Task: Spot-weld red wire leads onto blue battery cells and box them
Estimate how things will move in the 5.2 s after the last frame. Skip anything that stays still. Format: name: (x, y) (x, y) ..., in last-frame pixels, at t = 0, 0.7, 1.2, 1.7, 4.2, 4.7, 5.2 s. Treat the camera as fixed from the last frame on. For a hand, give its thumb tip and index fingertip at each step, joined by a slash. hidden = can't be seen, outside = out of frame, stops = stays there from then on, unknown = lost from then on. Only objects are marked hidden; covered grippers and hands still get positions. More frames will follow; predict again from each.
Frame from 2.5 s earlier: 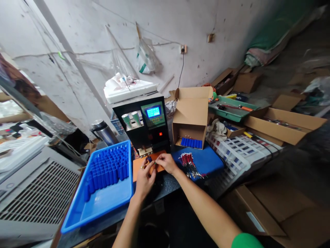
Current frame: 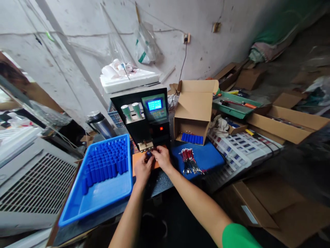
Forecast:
blue battery cell: (148, 155) (148, 157) (150, 158) (152, 165) stops
red wire lead: (153, 151) (152, 152) (154, 154) (157, 161) hidden hidden hidden
left hand: (153, 156)/(151, 154) (152, 157)/(151, 155) (152, 159)/(152, 158) (155, 167)/(155, 165) (156, 171)/(154, 173) (156, 171)/(155, 170) (156, 171)/(154, 170)
right hand: (152, 149)/(153, 153) (151, 151)/(153, 155) (151, 152)/(152, 156) (153, 162)/(156, 162) unknown

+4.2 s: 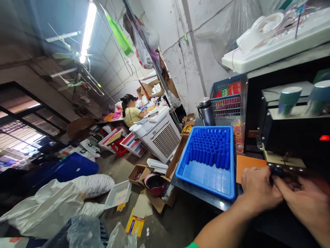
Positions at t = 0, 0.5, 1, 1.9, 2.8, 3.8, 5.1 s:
blue battery cell: (277, 172) (277, 171) (275, 171) (277, 172) (275, 172) (275, 176) (283, 181)
left hand: (278, 182)/(271, 182) (279, 183)/(274, 179) (278, 182)/(274, 178) (279, 184)/(275, 179) (280, 183)/(273, 180) (284, 186)/(272, 183) (289, 190)/(280, 183)

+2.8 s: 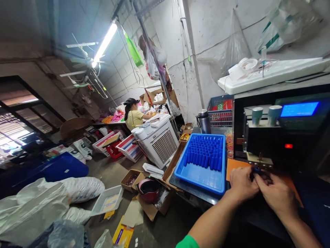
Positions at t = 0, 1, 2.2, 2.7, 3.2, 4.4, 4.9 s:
blue battery cell: (256, 170) (256, 174) (263, 179) (271, 181) (274, 175) hidden hidden
left hand: (260, 179)/(255, 178) (262, 182)/(254, 180) (267, 186)/(261, 181) (269, 192)/(266, 178) (272, 187)/(266, 177) (268, 184)/(262, 181) (272, 188)/(265, 183)
right hand: (256, 174)/(259, 176) (307, 200)/(311, 198) unknown

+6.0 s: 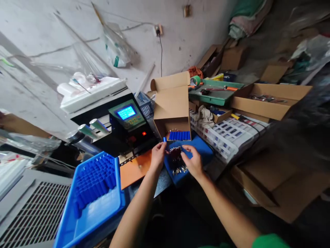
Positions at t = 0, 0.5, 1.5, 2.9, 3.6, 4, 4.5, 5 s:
red wire lead: hidden hidden hidden hidden (174, 144) (155, 167) (139, 185) (152, 185)
left hand: (168, 141)/(168, 144) (169, 134)/(169, 134) (170, 141)/(169, 135) (120, 198)/(123, 192) (118, 197)/(119, 191) (148, 180)/(148, 174) (140, 190)/(143, 189) (96, 213)/(97, 210)
right hand: (183, 151)/(183, 146) (192, 146)/(191, 145) (194, 146)/(193, 145) (172, 155)/(171, 153) (170, 141)/(173, 141) (149, 162)/(154, 160) (136, 189)/(141, 183) (146, 188)/(151, 187)

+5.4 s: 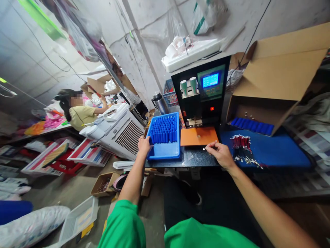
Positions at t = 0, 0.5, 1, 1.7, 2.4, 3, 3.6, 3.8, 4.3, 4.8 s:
blue battery cell: hidden (150, 143) (189, 128) (195, 127) (195, 128) (194, 128) (194, 128) (194, 128) (195, 129) (197, 129)
red wire lead: (210, 147) (212, 145) (218, 137) (206, 123) (200, 124) (200, 124) (200, 124) (200, 124) (202, 126) (205, 129)
left hand: (152, 145)/(150, 137) (150, 146)/(151, 142) (193, 129)/(191, 125) (200, 129)/(198, 126) (199, 129)/(198, 127) (199, 129)/(199, 127) (199, 130)/(198, 127) (199, 129)/(198, 127) (200, 130)/(199, 129) (195, 136)/(195, 133)
right hand: (206, 147)/(207, 149) (208, 146)/(208, 148) (216, 133)/(216, 136) (204, 123)/(203, 125) (197, 124)/(197, 125) (197, 124)/(197, 125) (197, 125)/(197, 126) (197, 125)/(197, 125) (202, 126)/(202, 129) (202, 125)/(203, 129)

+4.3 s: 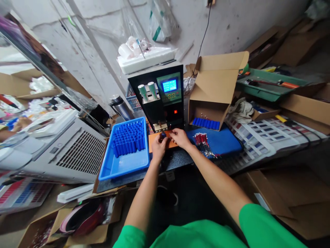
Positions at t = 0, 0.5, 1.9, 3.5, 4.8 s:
blue battery cell: (162, 136) (165, 136) (165, 143) (162, 135) (163, 136)
left hand: (167, 137)/(166, 136) (164, 144)/(163, 141) (167, 144)/(167, 136) (165, 137)/(165, 135) (167, 138)/(166, 138)

